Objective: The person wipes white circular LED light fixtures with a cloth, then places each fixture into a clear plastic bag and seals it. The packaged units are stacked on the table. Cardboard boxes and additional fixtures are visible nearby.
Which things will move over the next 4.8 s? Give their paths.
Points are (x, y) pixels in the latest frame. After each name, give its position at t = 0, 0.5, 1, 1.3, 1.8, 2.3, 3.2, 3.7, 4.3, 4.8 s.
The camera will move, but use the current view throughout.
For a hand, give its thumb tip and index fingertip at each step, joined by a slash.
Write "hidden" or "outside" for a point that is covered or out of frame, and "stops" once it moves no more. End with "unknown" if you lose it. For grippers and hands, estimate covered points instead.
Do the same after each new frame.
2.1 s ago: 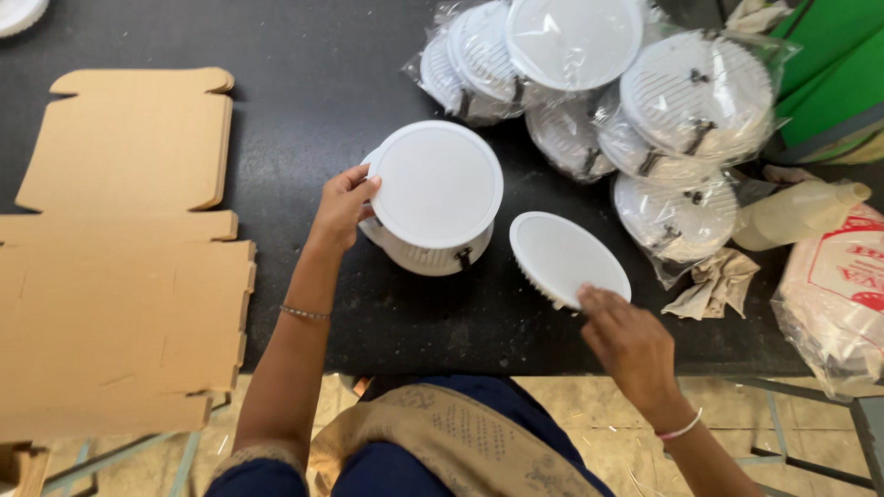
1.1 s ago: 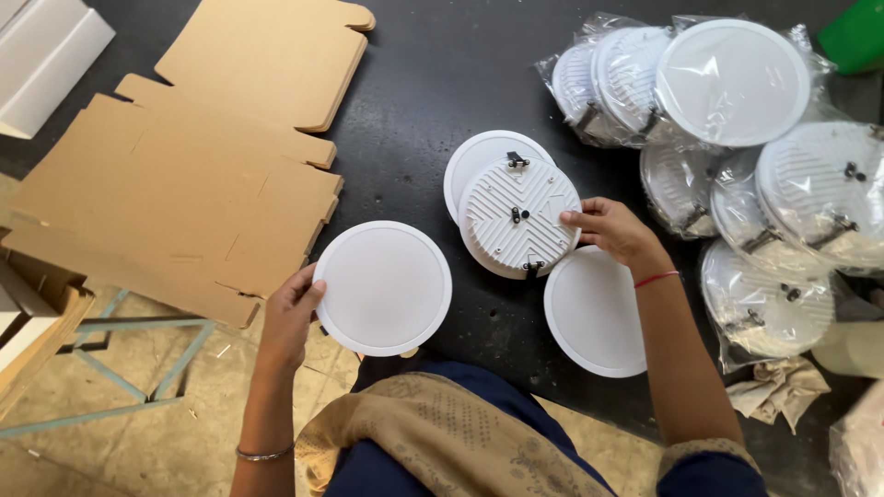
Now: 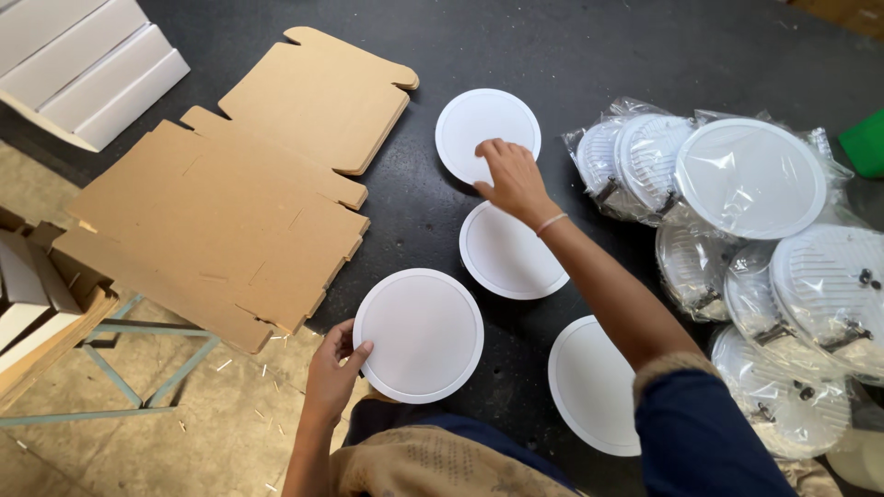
white round LED fixture: (418, 335) (404, 314) (439, 293) stops
white round LED fixture: (488, 137) (472, 135) (472, 135) (459, 127) (454, 181) (466, 186) stops
white round LED fixture: (515, 247) (541, 250) (560, 251) stops
crumpled off-white cloth: (809, 479) (809, 479) (809, 479) (809, 479) (787, 495) outside outside outside (653, 382) (460, 295)
translucent plastic bottle: (859, 458) (859, 458) (859, 458) (859, 458) (859, 458) (859, 458) outside outside (855, 468) (855, 468)
left hand: (371, 342)/(365, 321) (355, 314)/(351, 293) (412, 196)/(403, 185) (438, 140)/(422, 115) (414, 195)/(404, 166) (440, 260)/(434, 227) (400, 307)/(382, 281) (396, 314)/(383, 292) (385, 299)/(380, 280) (395, 309)/(397, 269)
right hand: (475, 187)/(476, 164) (480, 261)/(484, 251) (554, 369)/(558, 360) (564, 475)/(567, 465) (752, 466)/(769, 458) outside outside outside (692, 383)/(686, 355) (470, 323)/(472, 298)

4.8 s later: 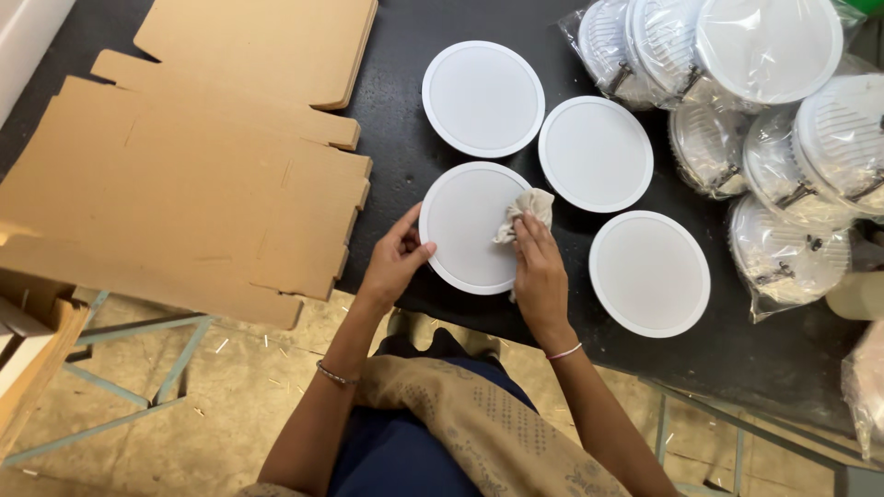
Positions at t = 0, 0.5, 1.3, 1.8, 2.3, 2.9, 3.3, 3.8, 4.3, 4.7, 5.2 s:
white round LED fixture: (479, 228) (477, 224) (477, 226) (475, 227) (477, 226) (483, 228) (479, 229) (471, 228) (438, 217) stops
crumpled off-white cloth: (525, 217) (436, 174) (523, 235) (516, 253) (526, 192) (432, 228) (531, 203) (467, 301) (683, 270) (669, 265) (694, 231)
left hand: (433, 248)/(422, 206) (432, 248)/(423, 204) (426, 241)/(423, 203) (422, 238)/(422, 205) (432, 247)/(426, 207) (414, 232)/(421, 213) (418, 235)/(420, 209) (404, 229)/(407, 208) (528, 262)/(534, 240) (590, 264)/(590, 237) (595, 264)/(593, 235)
right hand: (519, 246)/(518, 220) (462, 215)/(444, 184) (519, 261)/(501, 239) (508, 287)/(490, 270) (520, 229)/(509, 193) (446, 265)/(422, 248) (540, 242)/(526, 220) (489, 334)/(466, 313) (698, 314)/(696, 283) (658, 281)/(668, 256) (654, 265)/(671, 227)

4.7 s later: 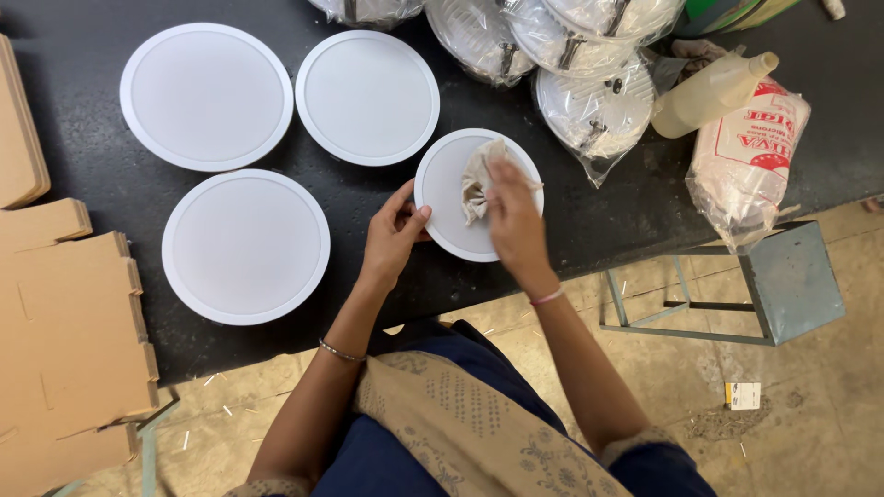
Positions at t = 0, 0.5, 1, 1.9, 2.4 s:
crumpled off-white cloth: (485, 179) (495, 134) (515, 145) (482, 133) (478, 258)
right hand: (491, 196)/(488, 166) (486, 179)/(481, 135) (491, 176)/(502, 139) (468, 166)/(475, 127) (497, 276)/(461, 263)

